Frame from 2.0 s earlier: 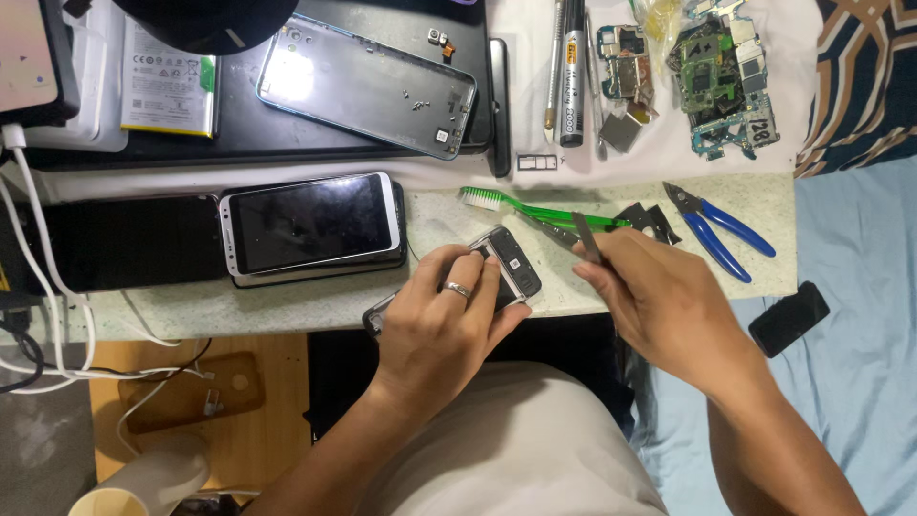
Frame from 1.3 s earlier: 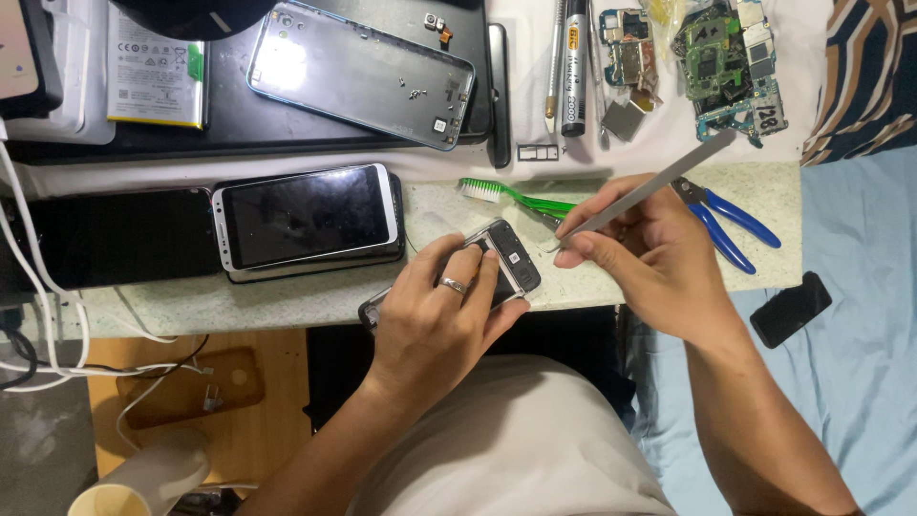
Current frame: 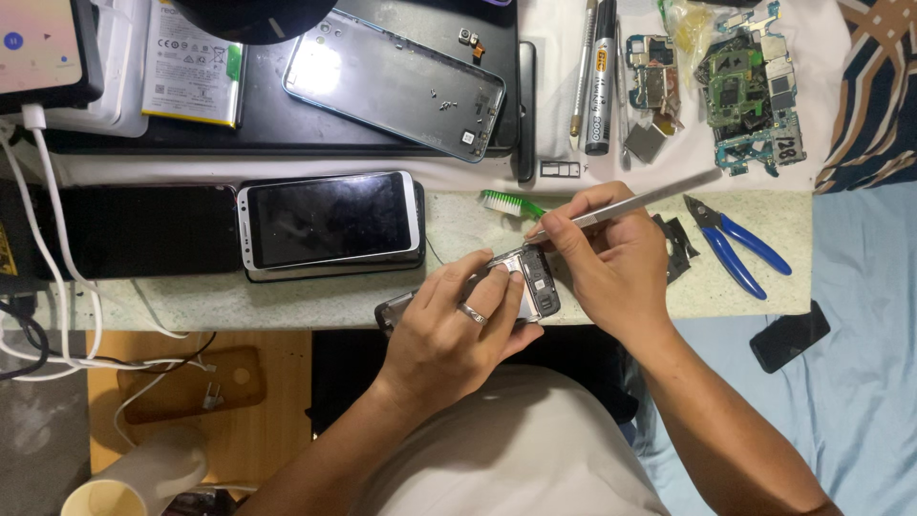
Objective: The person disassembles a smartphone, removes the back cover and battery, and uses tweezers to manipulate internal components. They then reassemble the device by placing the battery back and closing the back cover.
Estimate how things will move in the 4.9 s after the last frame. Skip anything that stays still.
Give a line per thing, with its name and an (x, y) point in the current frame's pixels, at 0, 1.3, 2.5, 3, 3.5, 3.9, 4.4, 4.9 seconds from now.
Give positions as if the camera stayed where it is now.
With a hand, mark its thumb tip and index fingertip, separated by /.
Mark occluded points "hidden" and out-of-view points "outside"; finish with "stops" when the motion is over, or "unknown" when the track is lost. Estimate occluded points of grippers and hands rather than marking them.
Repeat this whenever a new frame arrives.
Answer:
metal tweezers: (619, 209) (476, 178) (522, 181) (546, 226) (473, 160) (503, 152) (583, 163) (634, 210)
left hand: (535, 327)/(514, 277) (529, 326)/(536, 275) (528, 325)/(535, 275) (531, 324)/(538, 277) (529, 324)/(538, 274) (530, 326)/(540, 276) (526, 318)/(510, 249) (537, 302)/(511, 269)
right hand: (553, 218)/(565, 214) (475, 231)/(497, 211) (494, 231)/(504, 214) (507, 250)/(523, 245) (477, 219)/(497, 208) (493, 209)/(502, 202) (539, 196)/(546, 195) (578, 232)/(575, 227)

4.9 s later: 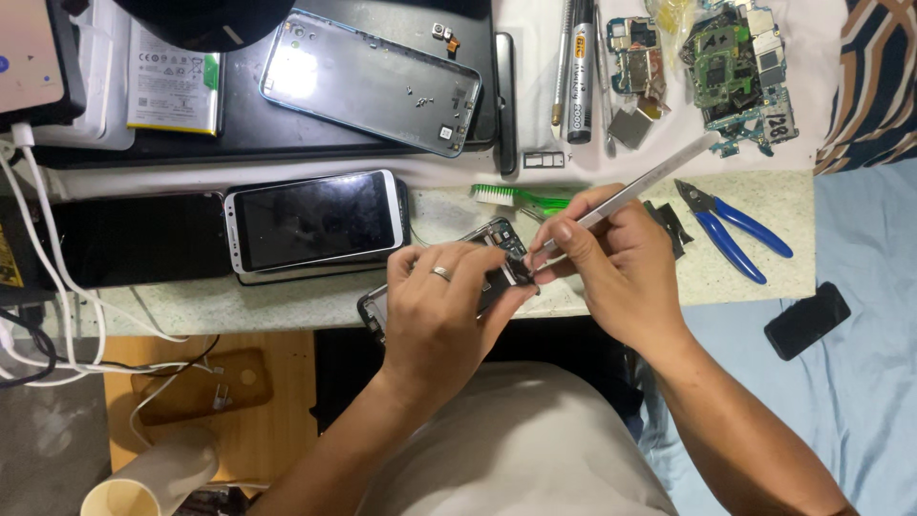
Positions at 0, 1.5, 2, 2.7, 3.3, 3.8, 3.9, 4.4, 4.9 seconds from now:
metal tweezers: (623, 198) (579, 254) (541, 236) (542, 241) stops
black plastic speaker cover: (514, 268) (395, 105) stops
left hand: (527, 294)/(498, 262) (437, 231)/(443, 225) (505, 317)/(475, 267) (497, 313)/(473, 272) (499, 312)/(496, 235) (500, 306)/(495, 238) (498, 306)/(492, 240) stops
right hand: (566, 222)/(564, 217) (593, 286)/(606, 264) (562, 261)/(574, 240) (509, 250)/(509, 232) (568, 222)/(568, 204) (609, 252)/(611, 233) (615, 242)/(617, 226) (596, 252)/(599, 239) (554, 267)/(556, 250)

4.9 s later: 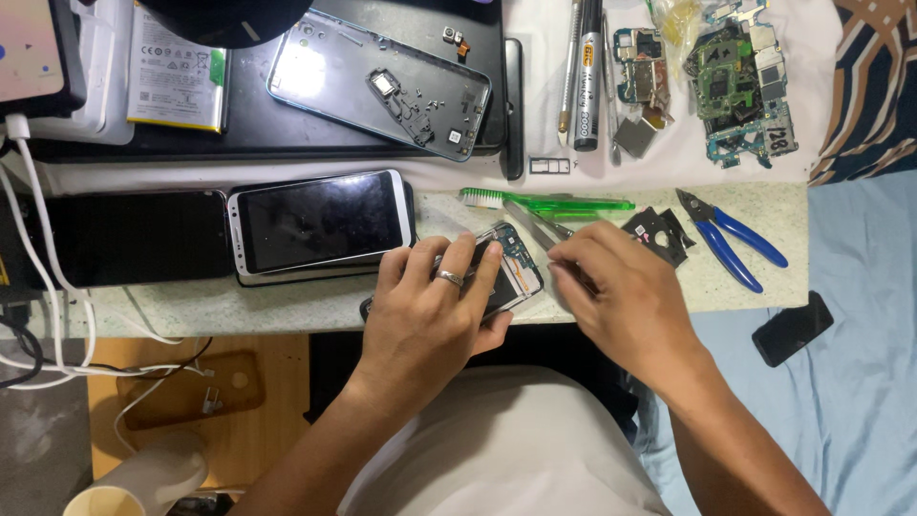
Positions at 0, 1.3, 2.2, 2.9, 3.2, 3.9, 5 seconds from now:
small green charging circuit board: (519, 252) (519, 252) (509, 244) (510, 243) (511, 244) (525, 224) (611, 173)
left hand: (501, 313)/(493, 250) (501, 312)/(490, 249) (498, 310)/(482, 265) (498, 310)/(482, 271) (498, 311)/(480, 273) (500, 313)/(484, 267) (460, 226)/(460, 208)
right hand: (555, 273)/(558, 256) (525, 273)/(533, 251) (512, 265)/(528, 255) (519, 264)/(528, 254) (518, 262)/(534, 247) (542, 239)/(545, 215) (620, 195)/(623, 173)

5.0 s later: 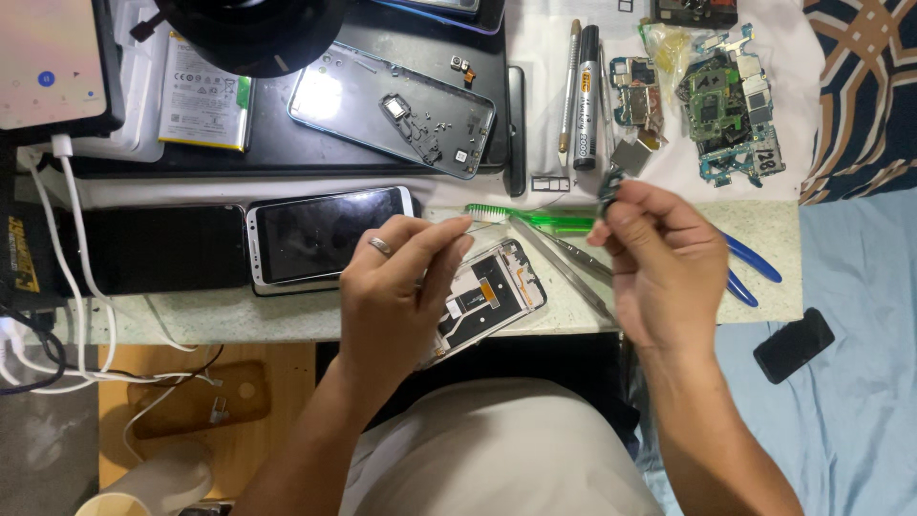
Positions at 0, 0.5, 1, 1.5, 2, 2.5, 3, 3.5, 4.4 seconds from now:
smartphone midframe: (470, 302) (470, 302) (470, 302) (454, 310) (457, 308) (458, 308) (463, 311) (506, 253) (494, 266)
phone display panel with orange flex cable: hidden hidden hidden hidden hidden hidden hidden (496, 258) (475, 272)
small green charging circuit board: (609, 191) (600, 109) (589, 14) stops
left hand: (466, 241)/(466, 223) (462, 266)/(451, 252) (434, 300)/(420, 280) (445, 386)/(394, 300) (440, 366)/(407, 285) (435, 368)/(404, 286) (454, 372)/(393, 247) (503, 305)/(495, 230) (461, 275)/(475, 212)
right hand: (620, 210)/(622, 189) outside unknown

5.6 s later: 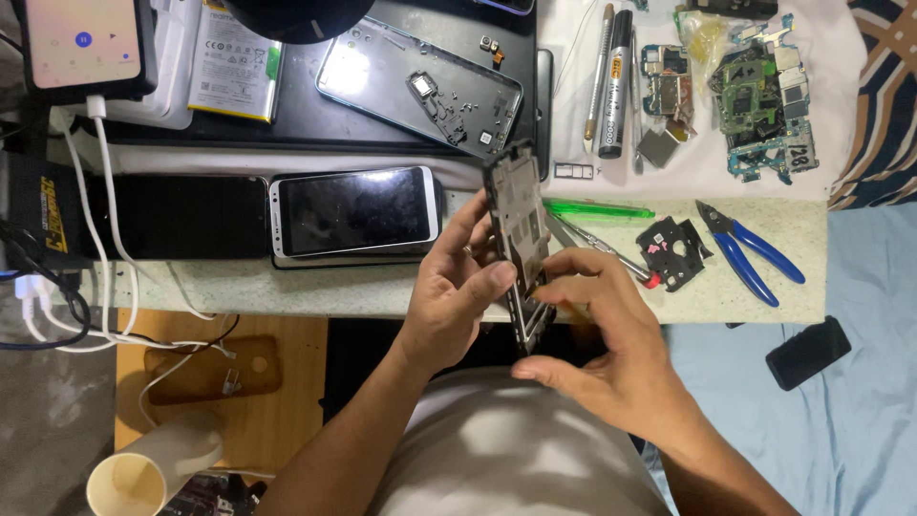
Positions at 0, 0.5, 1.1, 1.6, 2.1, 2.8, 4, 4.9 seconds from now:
smartphone midframe: (519, 247) (518, 240) (525, 235) (574, 216) (626, 195) (557, 242) (475, 262) (475, 262)
phone display panel with orange flex cable: (506, 251) (505, 247) (495, 243) (471, 224) (457, 221) (401, 214) (501, 248) (511, 224)
left hand: (506, 273)/(498, 188) (513, 269)/(492, 177) (491, 264)/(487, 184) (437, 221)/(482, 182) (416, 223)/(461, 175) (334, 221)/(419, 170) (506, 280)/(495, 226) (506, 245)/(508, 215)
right hand: (515, 371)/(546, 288) (514, 362)/(539, 280) (534, 352)/(551, 248) (605, 319)/(594, 239) (666, 290)/(639, 226) (645, 270)/(593, 262) (579, 273)/(604, 260) (537, 311)/(545, 253)

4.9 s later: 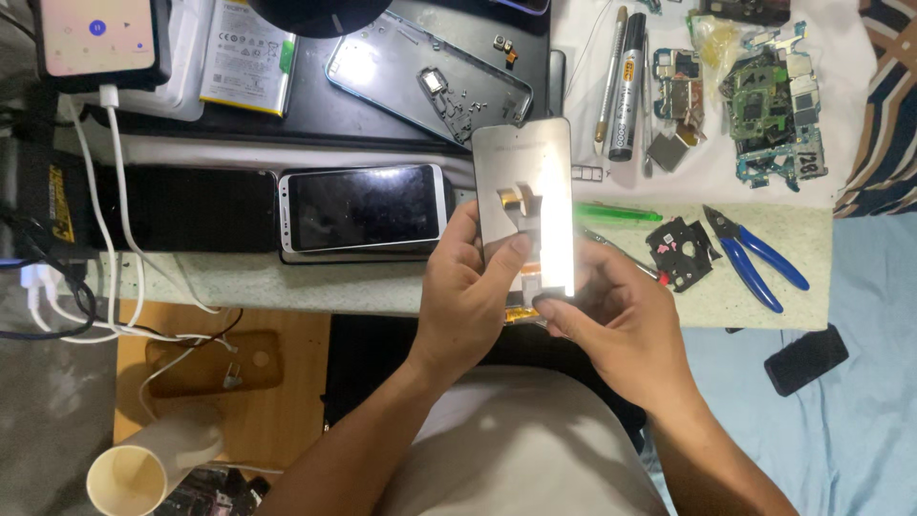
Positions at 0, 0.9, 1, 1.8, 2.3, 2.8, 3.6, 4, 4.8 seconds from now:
phone display panel with orange flex cable: (526, 218) (597, 216) (564, 241) (522, 249) (503, 255) (477, 283) (473, 306) (464, 333) (294, 107)
left hand: (521, 239)/(523, 208) (566, 285)/(561, 240) (555, 287)/(567, 259) (512, 268)/(514, 245) (489, 287)/(478, 251) (445, 298)/(445, 276) (438, 324)/(434, 299) (468, 375)/(482, 341) (208, 235)/(309, 191)
right hand: (548, 306)/(557, 248) (594, 283)/(611, 268) (581, 294)/(592, 264) (590, 282)/(584, 255) (578, 290)/(576, 254) (543, 321)/(539, 289) (541, 332)/(546, 304) (529, 390)/(524, 359) (362, 173)/(355, 169)

